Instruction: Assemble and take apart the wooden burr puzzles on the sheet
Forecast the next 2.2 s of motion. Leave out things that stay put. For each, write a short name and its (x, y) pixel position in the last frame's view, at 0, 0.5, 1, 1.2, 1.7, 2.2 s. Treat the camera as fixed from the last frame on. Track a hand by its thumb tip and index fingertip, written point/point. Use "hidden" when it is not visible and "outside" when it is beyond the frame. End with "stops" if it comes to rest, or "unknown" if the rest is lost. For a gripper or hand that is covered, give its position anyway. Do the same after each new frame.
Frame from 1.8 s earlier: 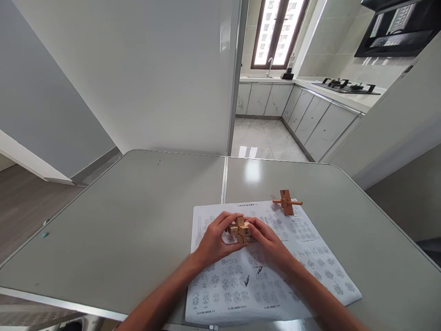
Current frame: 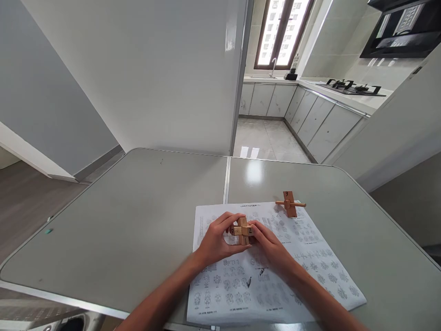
light wooden burr puzzle: (242, 231) (243, 231) (244, 232) (247, 221) (266, 205) (273, 205)
left hand: (251, 247)/(247, 218) (251, 250)/(247, 218) (253, 255)/(249, 218) (249, 243)/(240, 211) (244, 232)/(240, 216) (241, 227)/(239, 219)
right hand: (252, 225)/(245, 233) (252, 225)/(246, 235) (252, 225)/(244, 235) (257, 217)/(246, 225) (268, 209)/(269, 212) (272, 205)/(268, 212)

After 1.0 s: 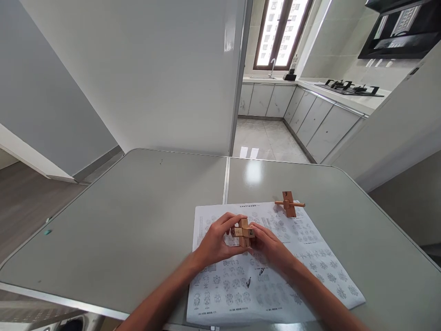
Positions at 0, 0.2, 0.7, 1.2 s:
light wooden burr puzzle: (243, 232) (247, 221) (265, 205) (272, 205)
left hand: (253, 255)/(249, 218) (249, 243)/(239, 211) (244, 232)/(239, 216) (240, 227)/(239, 219)
right hand: (252, 225)/(244, 235) (256, 217)/(246, 225) (268, 209)/(268, 212) (271, 205)/(267, 212)

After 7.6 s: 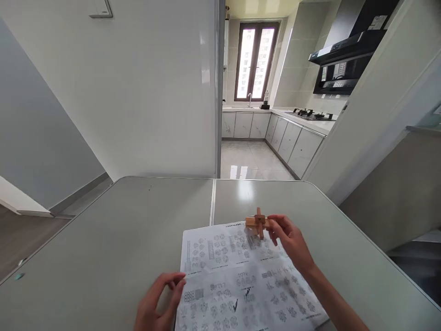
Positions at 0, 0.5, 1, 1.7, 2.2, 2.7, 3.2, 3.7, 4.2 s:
reddish-brown slotted wooden puzzle: (258, 222) (220, 241) (219, 243) (220, 243) (219, 244) (220, 243) (219, 242) (222, 248) (209, 231)
left hand: (190, 281)/(188, 277) (206, 232)/(211, 225) (212, 234)/(213, 232) (212, 235)/(214, 234) (212, 235)/(214, 235) (213, 236)/(214, 235) (212, 235)/(214, 233) (215, 239)/(217, 236) (199, 224)/(201, 226)
right hand: (271, 220)/(268, 221) (229, 235)/(228, 239) (229, 240)/(228, 241) (229, 239)/(228, 241) (228, 239)/(227, 242) (227, 239)/(228, 242) (224, 248)/(228, 233) (220, 269)/(225, 233) (222, 261)/(228, 230)

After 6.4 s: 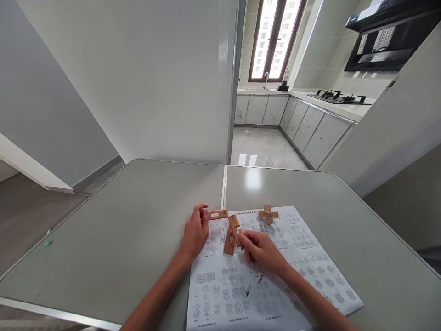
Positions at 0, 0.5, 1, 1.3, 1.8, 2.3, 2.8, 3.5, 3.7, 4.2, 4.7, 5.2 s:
light wooden burr puzzle: (268, 214) (268, 214) (268, 214) (268, 214) (268, 214) (268, 214) (268, 214) (268, 214) (268, 214) (268, 214) (267, 213) (247, 221)
reddish-brown slotted wooden puzzle: (229, 227) (231, 231) (231, 238) (229, 236) (226, 235) (217, 224) (213, 224) (204, 220) stops
left hand: (205, 212)/(208, 210) (210, 216)/(211, 218) (220, 237)/(227, 227) (230, 250)/(230, 221) (233, 256)/(232, 218) (225, 234)/(217, 210) (222, 227)/(219, 213) (235, 247)/(233, 249) (234, 247)/(233, 248) (233, 246)/(233, 248) (232, 245)/(233, 248) (234, 239)/(231, 228)
right hand: (238, 235)/(247, 252) (244, 237)/(257, 252) (243, 240)/(251, 254) (239, 244)/(243, 248) (236, 246)/(234, 236) (238, 245)/(234, 237) (240, 245)/(234, 237) (242, 245)/(234, 238) (242, 245)/(234, 238) (239, 239)/(236, 240) (269, 208)/(261, 214) (251, 229)/(261, 249)

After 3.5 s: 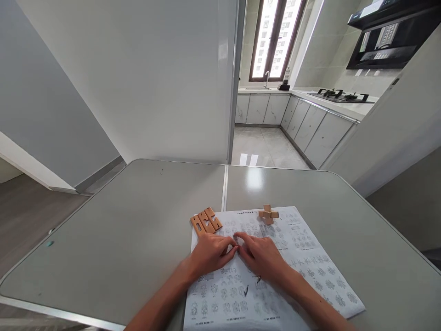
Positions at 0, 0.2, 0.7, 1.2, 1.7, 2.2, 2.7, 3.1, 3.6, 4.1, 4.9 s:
light wooden burr puzzle: (268, 214) (268, 214) (268, 214) (268, 213) (247, 221) (234, 240) (232, 241) (232, 238) (231, 236) (235, 240) (235, 239)
left hand: (235, 248)/(233, 249) (235, 247)/(234, 249) (233, 246)/(234, 248) (232, 245)/(233, 248) (234, 239)/(231, 228) (237, 257)/(239, 238) (238, 257)/(231, 237) (240, 255)/(233, 235) (238, 252)/(233, 233) (242, 261)/(238, 234) (243, 259)/(236, 230)
right hand: (242, 245)/(234, 238) (242, 245)/(234, 238) (239, 239)/(237, 241) (269, 208)/(261, 214) (251, 229)/(261, 250) (240, 245)/(243, 263) (236, 245)/(240, 252) (239, 242)/(237, 246) (238, 242)/(233, 238) (245, 232)/(239, 233) (244, 232)/(236, 246)

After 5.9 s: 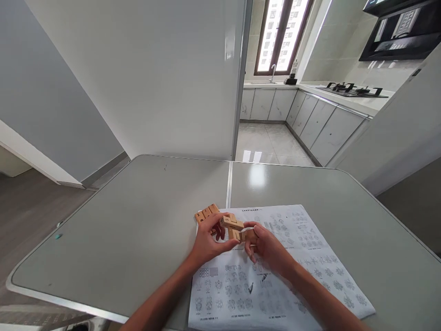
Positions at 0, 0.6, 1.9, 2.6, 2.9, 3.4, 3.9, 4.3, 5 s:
reddish-brown slotted wooden puzzle: (207, 215) (207, 215) (207, 215) (207, 215) (207, 215) (207, 215) (207, 215) (213, 216) (217, 222)
left hand: (240, 241)/(233, 220) (237, 237)/(232, 220) (242, 251)/(237, 224) (235, 249)/(234, 227) (238, 251)/(237, 227) (239, 250)/(238, 226) (239, 249)/(235, 227) (222, 220)/(219, 207) (228, 230)/(222, 209)
right hand: (252, 226)/(242, 229) (240, 244)/(240, 221) (261, 223)/(256, 233) (249, 226)/(248, 232) (247, 227)/(246, 224) (248, 227)/(245, 225) (248, 228)/(244, 224) (241, 244)/(241, 219) (239, 248)/(236, 221)

